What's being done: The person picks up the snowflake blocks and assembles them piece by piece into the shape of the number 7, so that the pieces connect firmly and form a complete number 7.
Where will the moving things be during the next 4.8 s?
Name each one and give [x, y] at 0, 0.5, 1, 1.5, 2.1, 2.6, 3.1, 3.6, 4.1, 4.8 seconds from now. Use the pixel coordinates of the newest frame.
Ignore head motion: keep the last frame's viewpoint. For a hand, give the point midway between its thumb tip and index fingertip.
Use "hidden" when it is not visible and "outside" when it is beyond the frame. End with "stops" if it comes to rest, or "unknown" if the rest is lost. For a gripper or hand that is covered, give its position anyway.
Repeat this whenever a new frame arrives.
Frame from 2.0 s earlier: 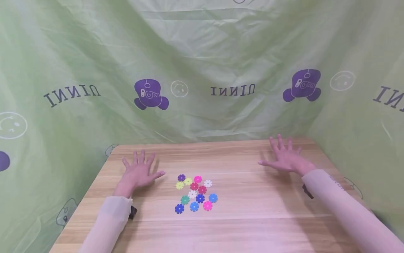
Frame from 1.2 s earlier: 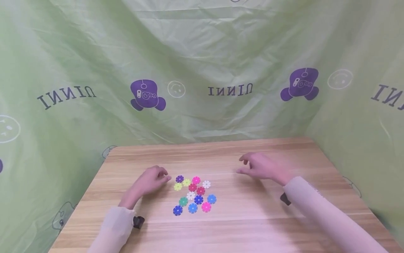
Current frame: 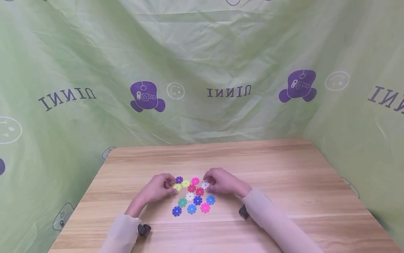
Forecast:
white snowflake block: [205, 185] [205, 185] [206, 185] [207, 186] [204, 185] [207, 184] [211, 184] [208, 185] [207, 184] [212, 178]
yellow snowflake block: [177, 187] [177, 187] [177, 188] [178, 188] [192, 185] [198, 184] [203, 185] [203, 185] [202, 185] [206, 179]
left hand: [175, 188] [177, 190] [175, 191] [176, 191] [190, 186] [197, 185] [202, 186] [201, 186] [200, 186] [196, 176]
right hand: [205, 186] [203, 187] [205, 189] [206, 190] [206, 185] [208, 186] [211, 188] [209, 187] [207, 187] [212, 180]

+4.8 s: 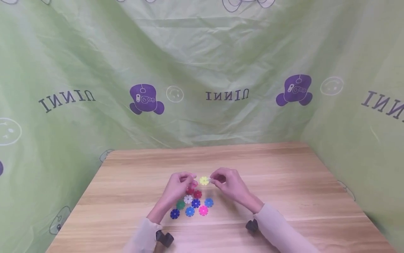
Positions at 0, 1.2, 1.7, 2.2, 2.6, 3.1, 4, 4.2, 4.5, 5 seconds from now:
purple snowflake block: hidden [178, 182] [177, 182] [187, 181] [195, 183] [198, 182] [198, 184] stops
left hand: [195, 178] [178, 183] [176, 185] [185, 182] [193, 184] [197, 184] [199, 186] stops

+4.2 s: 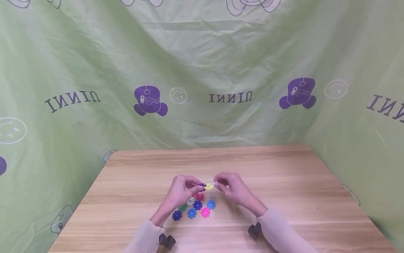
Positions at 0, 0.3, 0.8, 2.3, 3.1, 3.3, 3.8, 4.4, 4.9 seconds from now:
yellow snowflake block: [209, 186] [209, 186] [210, 185] [215, 180] [214, 182] [214, 182] [211, 183] stops
yellow snowflake block: hidden hidden hidden [187, 187] [187, 188] [188, 184] [193, 185] [196, 185] [196, 186]
left hand: [203, 189] [202, 189] [203, 188] [186, 190] [184, 190] [185, 187] [191, 187] [194, 187] [194, 188]

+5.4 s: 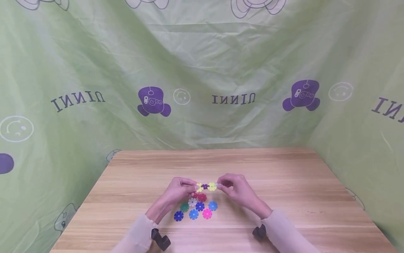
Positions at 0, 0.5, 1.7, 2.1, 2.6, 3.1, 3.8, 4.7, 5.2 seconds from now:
white snowflake block: [218, 186] [219, 185] [225, 180] [225, 179] [225, 180] [226, 179] [225, 180] [226, 182] [222, 185]
yellow snowflake block: [212, 187] [213, 186] [219, 180] [219, 179] [219, 180] [219, 179] [218, 180] [220, 183] [216, 184]
purple snowflake block: [205, 186] [205, 186] [212, 179] stops
yellow snowflake block: [199, 188] [200, 186] [205, 179] [205, 179] [204, 179] [205, 179] [204, 179] [206, 183] [203, 177]
left hand: [198, 189] [198, 188] [198, 189] [198, 189] [197, 188] [195, 180] [194, 180] [197, 184] [201, 181]
right hand: [217, 188] [218, 186] [224, 181] [225, 181] [224, 182] [225, 181] [224, 182] [224, 185] [220, 188]

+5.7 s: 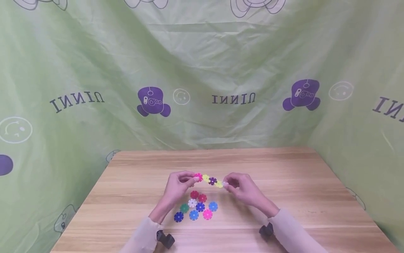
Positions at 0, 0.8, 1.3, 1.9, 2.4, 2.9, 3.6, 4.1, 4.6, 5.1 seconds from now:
yellow snowflake block: [206, 179] [208, 181] [208, 184] [207, 187] [206, 186] [209, 186] [209, 185] [209, 186] stops
pink snowflake block: [198, 177] [200, 180] [201, 183] stops
left hand: [198, 179] [198, 182] [201, 184] stops

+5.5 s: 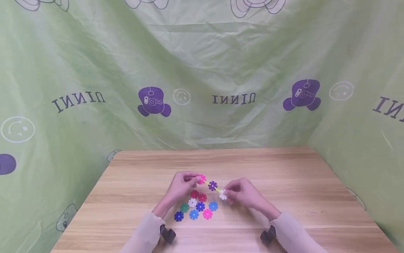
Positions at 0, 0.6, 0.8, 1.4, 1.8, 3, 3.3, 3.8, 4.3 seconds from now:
white snowflake block: [223, 195] [232, 183] [232, 181] [232, 180] [231, 181] [230, 182] [228, 182] [228, 183] [226, 185]
yellow snowflake block: [218, 190] [229, 177] [230, 176] [230, 175] [229, 176] [228, 176] [227, 176] [225, 177] [225, 179]
purple snowflake block: [213, 186] [227, 171] [227, 169] [227, 169] [226, 170] [225, 170] [224, 171] [222, 171] [222, 174]
yellow snowflake block: [207, 183] [223, 166] [224, 164] [225, 163] [224, 164] [223, 166] [221, 166] stops
pink snowflake block: [201, 179] [220, 161] [221, 159] [221, 158] [221, 159] [220, 162] stops
red snowflake block: [194, 194] [195, 194] [196, 194] [196, 194] [197, 195] [202, 188] [212, 183] [218, 184] [220, 186]
left hand: [200, 179] [196, 196] [196, 197] [195, 195] [194, 198] [202, 190] [212, 187] [217, 188] [220, 191]
right hand: [225, 195] [234, 183] [235, 181] [235, 180] [235, 181] [233, 182] [232, 183] [230, 183] [229, 186]

